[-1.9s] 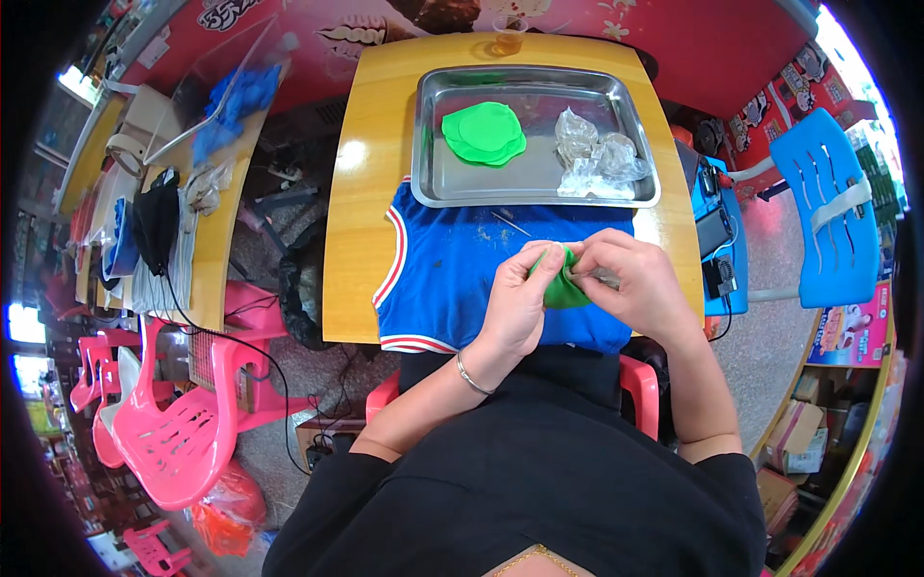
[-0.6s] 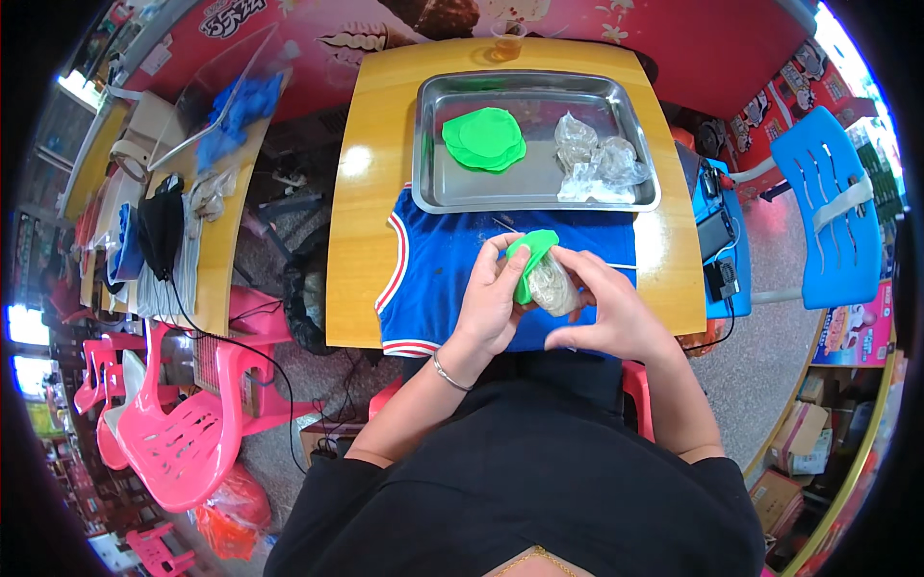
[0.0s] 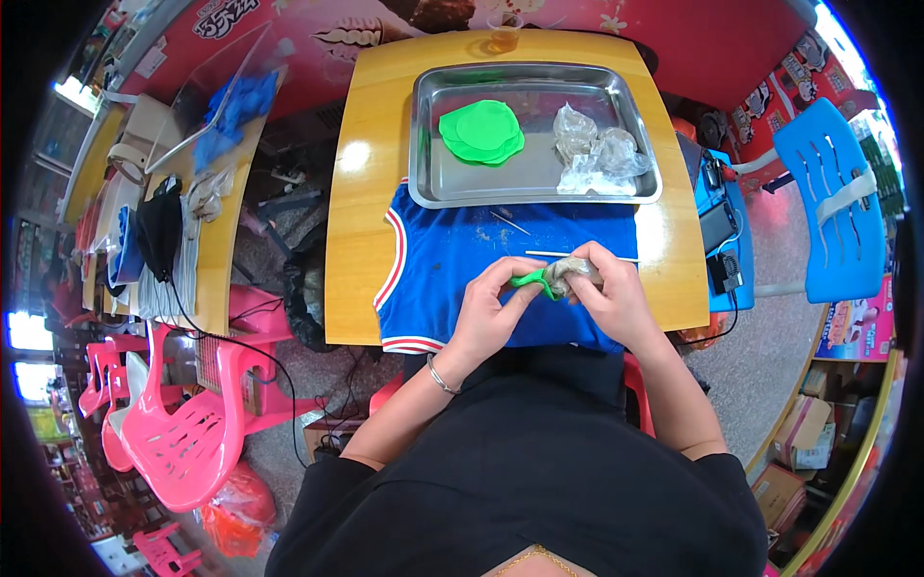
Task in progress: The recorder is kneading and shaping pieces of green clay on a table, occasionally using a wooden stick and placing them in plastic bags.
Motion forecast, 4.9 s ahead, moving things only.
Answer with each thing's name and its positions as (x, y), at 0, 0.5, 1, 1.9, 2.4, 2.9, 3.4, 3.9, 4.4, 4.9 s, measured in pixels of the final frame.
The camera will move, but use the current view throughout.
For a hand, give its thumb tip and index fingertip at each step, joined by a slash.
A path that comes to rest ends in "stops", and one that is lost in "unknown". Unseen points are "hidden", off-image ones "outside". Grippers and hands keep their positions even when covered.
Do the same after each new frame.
green fabric pouch: (533, 280) (532, 281) (528, 269) (539, 271) (552, 277) (543, 282) (540, 278) (535, 282) (529, 279) (534, 288)
small clear packet of herb filling: (572, 273) (567, 291) (559, 264) (579, 258) (584, 259) (578, 271) (567, 257) (560, 251) (557, 274) hidden
left hand: (544, 285)/(546, 265) (542, 261)/(549, 265) (534, 252)/(534, 240) (552, 260)/(545, 248) (552, 259)/(551, 256) (549, 258)/(549, 259) (536, 254)/(538, 255) (535, 263)/(538, 263) (531, 254)/(535, 258) (554, 274)/(554, 273)
right hand: (576, 276)/(572, 265) (571, 293)/(572, 279) (555, 287)/(555, 271) (578, 266)/(586, 236) (579, 260)/(596, 232) (567, 275)/(586, 248) (562, 297)/(568, 278) (566, 283)/(580, 265) (564, 281)/(565, 265) (562, 278)/(572, 264)

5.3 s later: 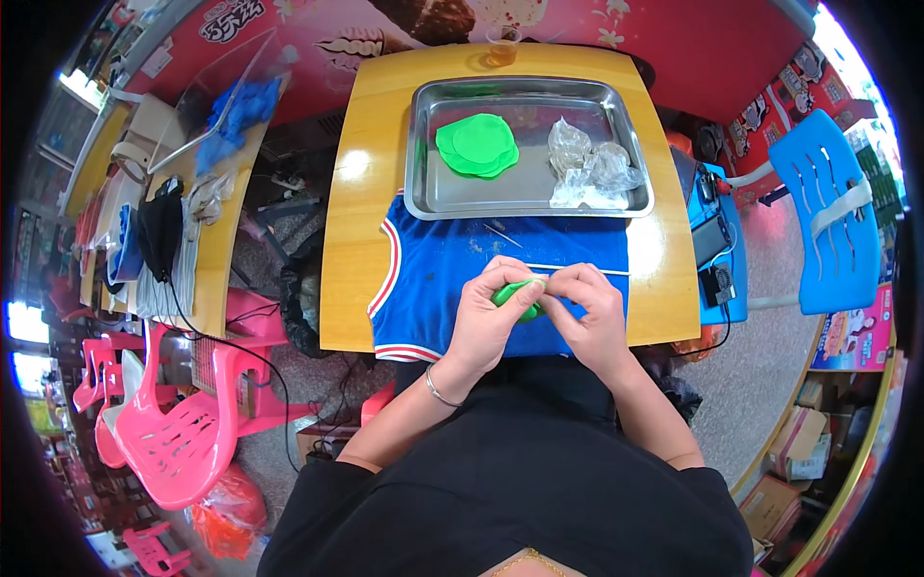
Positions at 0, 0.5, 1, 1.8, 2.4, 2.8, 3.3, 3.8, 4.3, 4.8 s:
green fabric pouch: (518, 300) (521, 306) (530, 287) (508, 282) (515, 284) (519, 294) (513, 292) (500, 289) (501, 285) (481, 284)
left hand: (541, 284)/(542, 286) (543, 289)/(542, 291) (528, 281)/(527, 261) (516, 268)/(509, 260) (510, 255)/(512, 257) (511, 260)/(518, 259) (511, 264)/(522, 256) (498, 261)/(513, 260) (506, 270)/(509, 262) (461, 250)/(482, 257)
right hand: (547, 297)/(550, 284) (546, 314)/(554, 301) (555, 306)/(560, 296) (510, 340)/(530, 274) (511, 339)/(527, 300) (523, 325)/(537, 296) (513, 338)/(525, 279) (519, 330)/(522, 304) (521, 318)/(520, 293) (580, 272)/(579, 259)

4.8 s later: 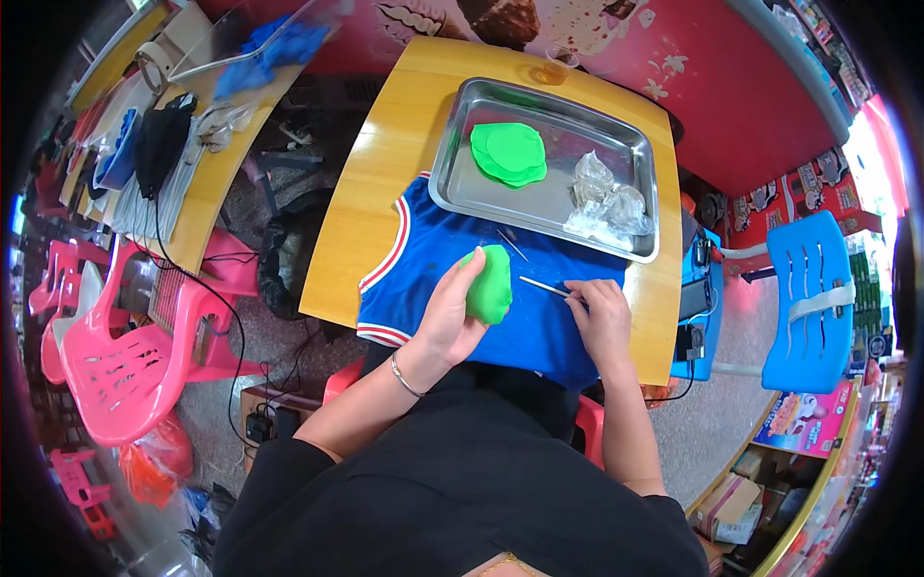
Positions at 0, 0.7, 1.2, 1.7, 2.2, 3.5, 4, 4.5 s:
green fabric pouch: (489, 284) (533, 285) (602, 291) (580, 284) (704, 392) (567, 323) (561, 299) (557, 299)
left hand: (479, 246)/(496, 259) (518, 269)/(523, 262) (517, 265)/(543, 253) (505, 240)/(573, 261) (502, 243)/(546, 250) (565, 311)/(571, 292) (560, 303)/(559, 278) (558, 302)/(560, 271)
right hand: (576, 297)/(578, 284) (557, 278)/(557, 265) (633, 266)/(618, 283) (606, 277)/(613, 281) (664, 336)/(663, 335) (583, 338)/(593, 321) (575, 321)/(582, 306) (568, 324)/(579, 306)

